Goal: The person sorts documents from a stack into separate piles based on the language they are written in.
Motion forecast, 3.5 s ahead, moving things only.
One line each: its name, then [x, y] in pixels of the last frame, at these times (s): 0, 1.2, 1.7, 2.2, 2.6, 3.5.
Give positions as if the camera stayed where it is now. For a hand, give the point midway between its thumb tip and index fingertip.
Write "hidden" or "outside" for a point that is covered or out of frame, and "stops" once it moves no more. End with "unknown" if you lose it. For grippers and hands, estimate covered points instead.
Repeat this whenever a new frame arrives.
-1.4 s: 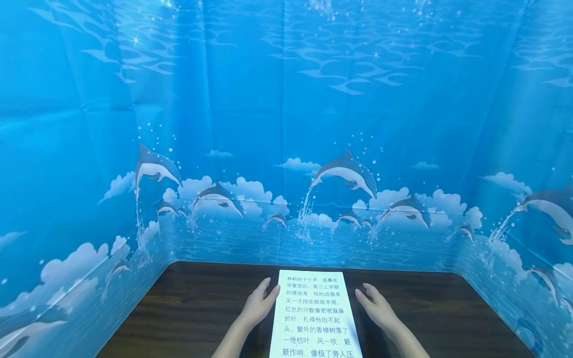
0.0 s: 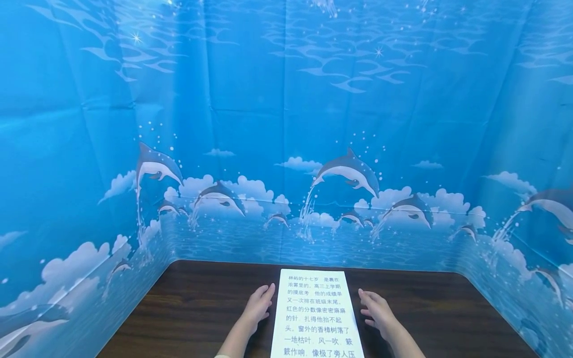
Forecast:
left hand: [263, 286] [268, 292] [272, 291] [270, 290] [270, 296] [277, 315]
right hand: [357, 293] [352, 300] [352, 298] [354, 296] [352, 301] [346, 315]

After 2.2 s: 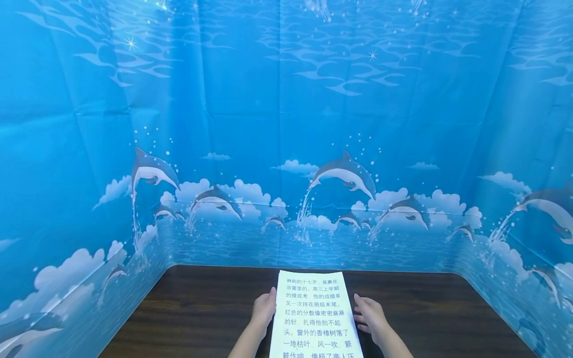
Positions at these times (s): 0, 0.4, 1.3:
left hand: [269, 294] [268, 300] [275, 319]
right hand: [352, 299] [350, 304] [345, 318]

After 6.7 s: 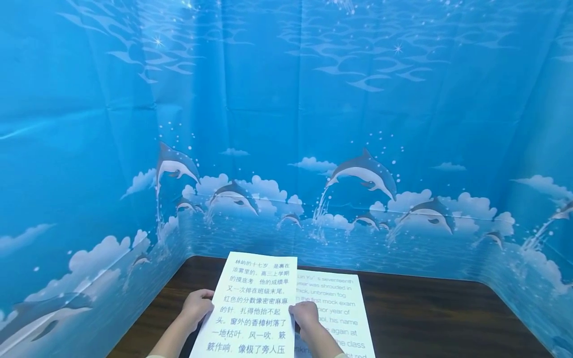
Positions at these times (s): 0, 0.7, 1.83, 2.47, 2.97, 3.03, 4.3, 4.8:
white sheet with Chinese text: [254, 308] [245, 311] [244, 315] stops
right hand: [286, 309] [275, 315] [272, 320] [272, 324] stops

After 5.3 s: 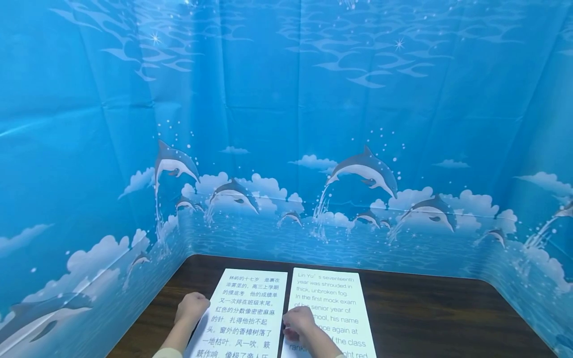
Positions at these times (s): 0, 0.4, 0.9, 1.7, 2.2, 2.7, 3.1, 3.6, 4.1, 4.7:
left hand: [197, 305] [203, 297] [214, 297] [246, 296] [259, 297] [268, 301] [271, 302] [274, 304] [276, 305] [278, 305]
right hand: [278, 319] [286, 311] [304, 305] [334, 296] [345, 296] [356, 300] [362, 304] [369, 308] [370, 311] [369, 315]

